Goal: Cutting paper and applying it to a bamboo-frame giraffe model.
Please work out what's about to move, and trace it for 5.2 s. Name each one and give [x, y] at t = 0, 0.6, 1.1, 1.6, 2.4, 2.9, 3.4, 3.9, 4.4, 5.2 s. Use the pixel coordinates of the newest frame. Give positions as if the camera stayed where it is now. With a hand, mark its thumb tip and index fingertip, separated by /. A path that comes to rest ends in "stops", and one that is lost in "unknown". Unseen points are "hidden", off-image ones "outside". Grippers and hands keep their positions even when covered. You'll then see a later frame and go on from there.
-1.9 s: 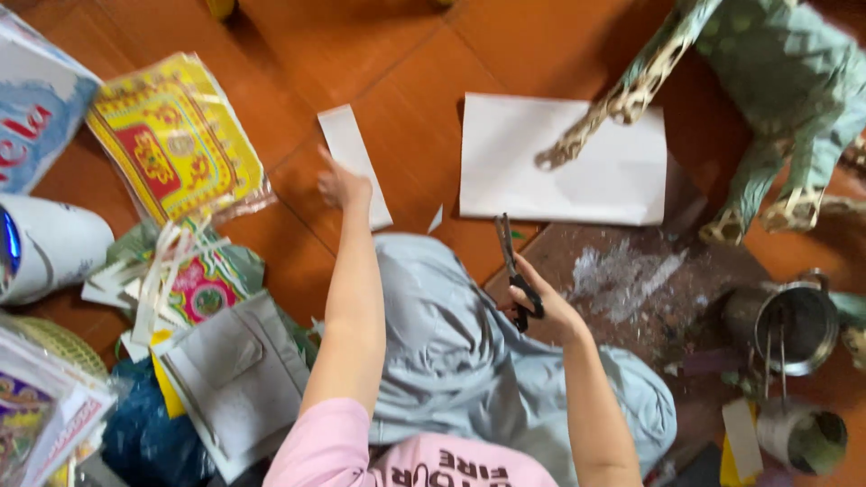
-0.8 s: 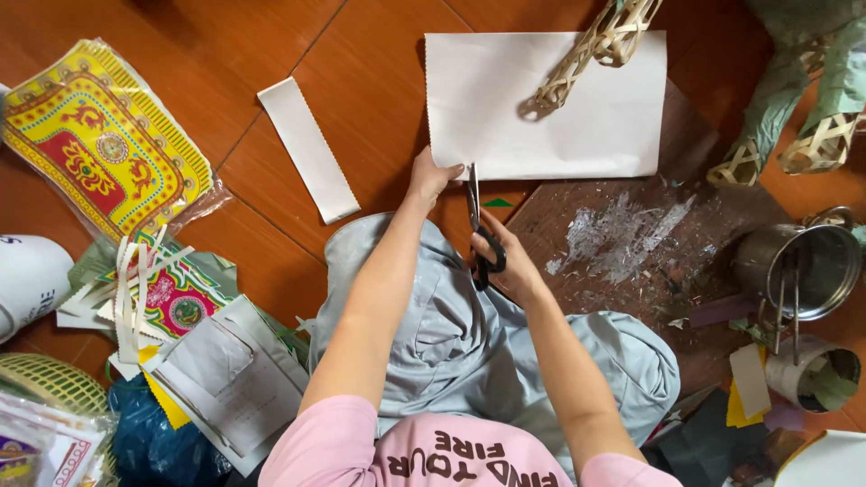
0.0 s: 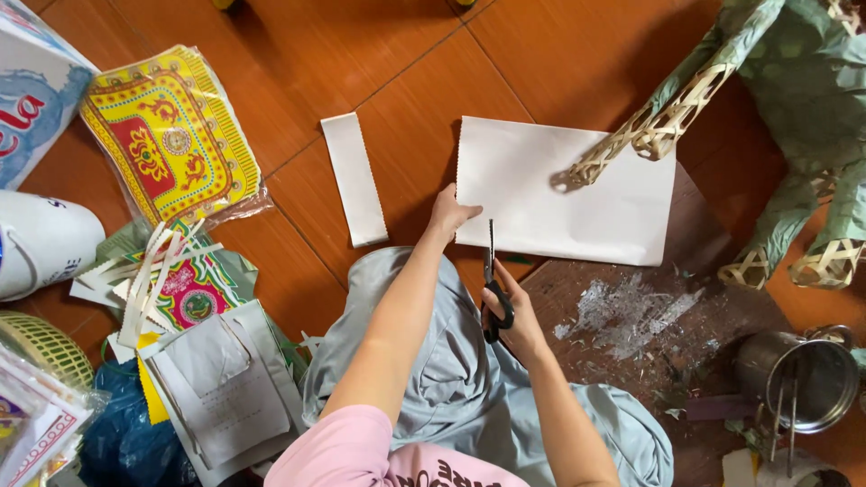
black pinking scissors: [492, 284] [489, 260] [487, 238] [489, 229] [490, 188] [493, 174] [485, 173] [483, 169] [524, 260] [529, 304]
left hand: [482, 208]/[471, 190] [478, 211]/[467, 189] [473, 199]/[455, 164] [473, 203]/[450, 160] [473, 201]/[457, 158] [472, 202]/[461, 157] [472, 192]/[454, 153] [466, 197]/[449, 156] [385, 176]/[358, 148] [480, 212]/[476, 204]
right hand: [482, 292]/[495, 260] [473, 265]/[488, 238] [479, 244]/[487, 222] [482, 231]/[489, 210] [476, 197]/[486, 174] [477, 183]/[488, 162] [469, 181]/[486, 156] [466, 176]/[484, 149] [511, 270]/[528, 233] [525, 311]/[529, 283]

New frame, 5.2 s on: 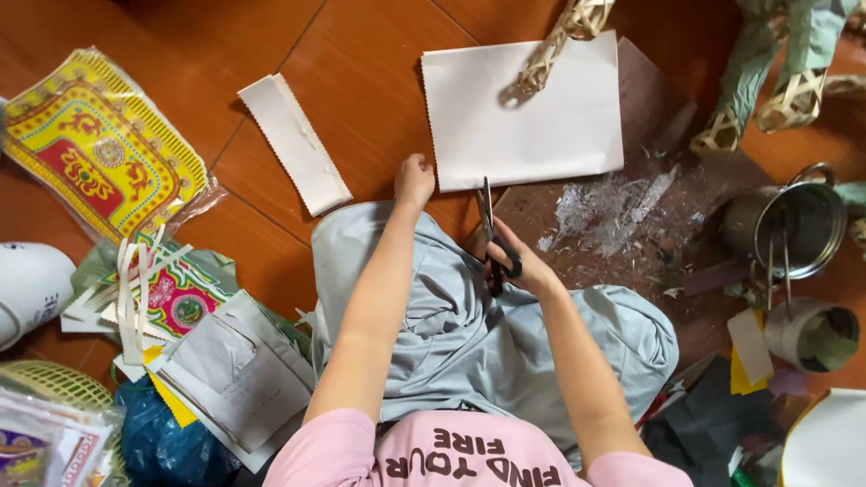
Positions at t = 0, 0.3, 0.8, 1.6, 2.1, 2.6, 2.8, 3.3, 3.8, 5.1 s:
black pinking scissors: [492, 237] [486, 232] [478, 214] [463, 216] [460, 205] [458, 188] [454, 173] [453, 149] [451, 135] [472, 183]
large folded white paper: [524, 111] [519, 112] [519, 107] [503, 126] [501, 132] [499, 134] [500, 129] [503, 129] [500, 126] [509, 145]
left hand: [429, 159]/[424, 151] [456, 170]/[441, 159] [458, 174]/[445, 153] [439, 161]/[419, 131] [436, 161]/[408, 122] [436, 160]/[408, 120] [437, 159]/[409, 117] [438, 161]/[412, 118] [433, 162]/[409, 118] [334, 134]/[283, 97]
right hand: [488, 245]/[490, 217] [487, 240]/[484, 213] [470, 223]/[477, 195] [458, 223]/[460, 199] [452, 212]/[457, 187] [454, 191]/[455, 172] [443, 180]/[453, 155] [443, 156]/[450, 135] [440, 142]/[449, 119] [469, 202]/[466, 163]

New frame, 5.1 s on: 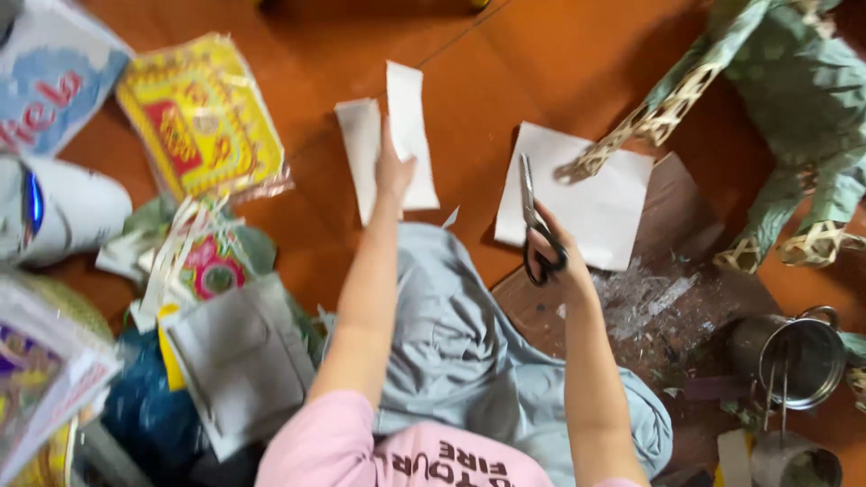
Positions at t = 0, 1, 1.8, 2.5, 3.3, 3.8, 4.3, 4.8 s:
black pinking scissors: [533, 221] [534, 289] [529, 271] [520, 267] [515, 261] [516, 245] [523, 234] [524, 217]
large folded white paper: [575, 196] [587, 203] [590, 203] [577, 198] [572, 208] [573, 212] stops
white zigzag-edged paper strip: [410, 135] [378, 180] stops
left hand: [413, 156]/[383, 115] [502, 232]/[491, 219] [519, 238]/[514, 218] [513, 226]/[505, 194] [508, 221]/[496, 185] stops
right hand: [529, 234]/[530, 204] [529, 298]/[533, 276] [521, 281]/[530, 260] [509, 275]/[518, 255] [498, 265]/[516, 244] [503, 246]/[516, 232] [513, 232]/[524, 219] [512, 216]/[524, 203]

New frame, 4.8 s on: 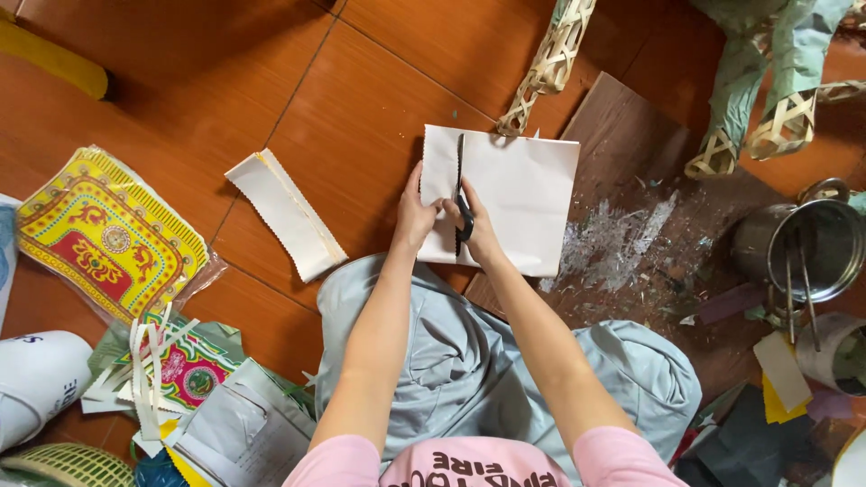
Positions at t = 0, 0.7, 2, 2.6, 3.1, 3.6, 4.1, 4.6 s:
black pinking scissors: [460, 195] [460, 174] [520, 297] [526, 298] [484, 317] [475, 280] [469, 277] [465, 271]
large folded white paper: [497, 200] [500, 196] [513, 203] [516, 212] [429, 182] [463, 172] [464, 173] [468, 196]
left hand: [442, 200]/[422, 159] [437, 198]/[419, 158] [455, 230]/[445, 216] [478, 256]/[468, 215] [424, 235]/[398, 206] [449, 227]/[426, 199] [448, 231]/[428, 203] [446, 227]/[422, 196]
right hand: [444, 201]/[457, 176] [447, 184]/[464, 155] [505, 311]/[524, 274] [521, 309]/[529, 277] [481, 337]/[482, 293] [468, 296]/[469, 255] [457, 290]/[467, 253] [451, 286]/[461, 252]

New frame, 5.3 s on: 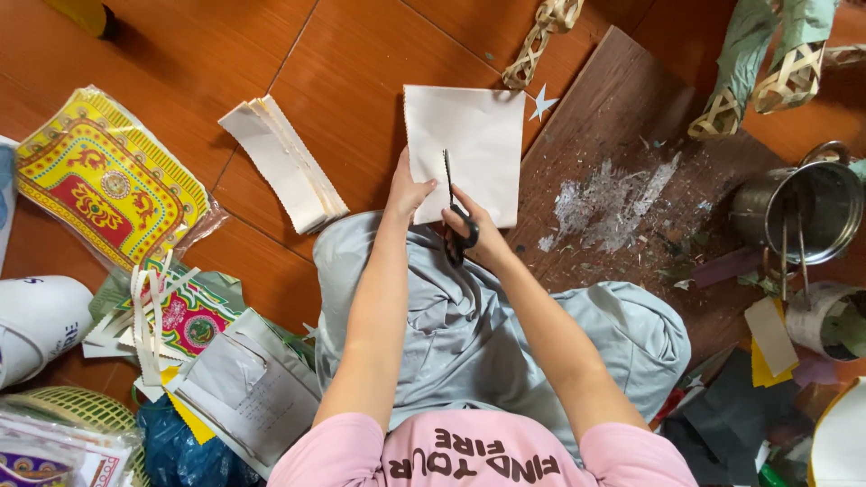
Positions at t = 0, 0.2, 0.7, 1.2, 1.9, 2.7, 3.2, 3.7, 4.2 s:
black pinking scissors: [452, 207] [456, 179] [455, 156] [459, 150] [456, 135] [455, 120] [449, 166] [517, 268] [506, 243]
large folded white paper: [464, 156] [471, 155] [470, 152] [471, 158] [470, 156] [477, 158] [485, 172] [485, 172] [476, 163]
white zigzag-edged paper strip: hidden hidden hidden hidden hidden hidden [374, 140] [294, 168] [279, 172]
left hand: [437, 182]/[419, 142] [440, 184]/[425, 143] [440, 182]/[428, 144] [434, 187]/[424, 138] [440, 190]/[428, 144] [438, 190]/[426, 144] [387, 169]/[341, 141] [318, 176]/[278, 146] [443, 198]/[436, 190]
right hand: [444, 211]/[449, 186] [446, 186]/[455, 165] [443, 170]/[456, 141] [450, 159]/[459, 135] [443, 143]/[460, 121] [436, 131]/[454, 104] [445, 178]/[447, 145] [501, 285]/[515, 248] [492, 267]/[513, 231]

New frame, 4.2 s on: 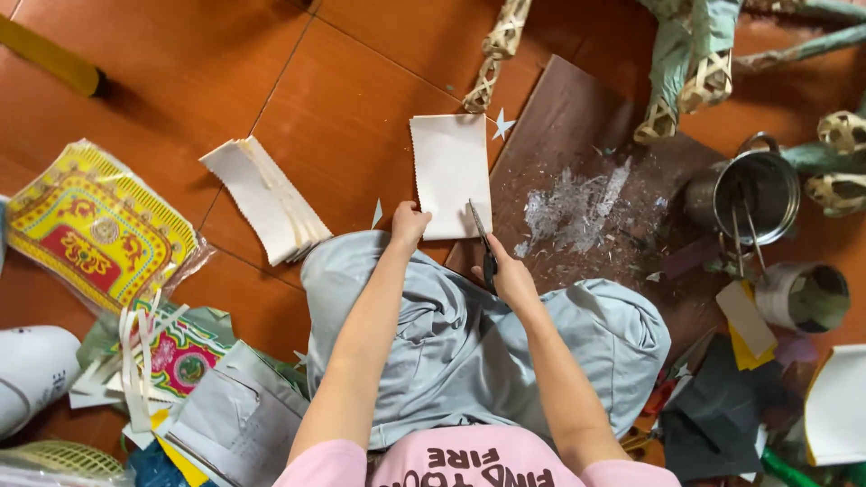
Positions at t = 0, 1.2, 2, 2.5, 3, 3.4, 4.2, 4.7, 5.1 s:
black pinking scissors: [486, 245] [474, 257] [450, 229] [446, 227] [452, 229] [440, 223] [436, 212] [437, 189] [437, 178]
large folded white paper: [452, 176] [426, 148] [427, 144] [428, 149] [431, 160] [423, 167] [428, 168] stops
left hand: [425, 213]/[418, 208] [417, 188]/[393, 170] [418, 187]/[398, 166] [417, 191]/[396, 169] [412, 181]/[395, 174] [416, 190]/[396, 162] [418, 188]/[398, 159] [422, 192]/[406, 162] [421, 191]/[405, 160]
right hand: [475, 269]/[491, 234] [463, 273]/[469, 239] [436, 243]/[448, 215] [440, 232]/[446, 210] [444, 240]/[451, 214] [431, 230]/[434, 209] [421, 221]/[431, 196] [427, 195]/[434, 180] [428, 186]/[434, 170]

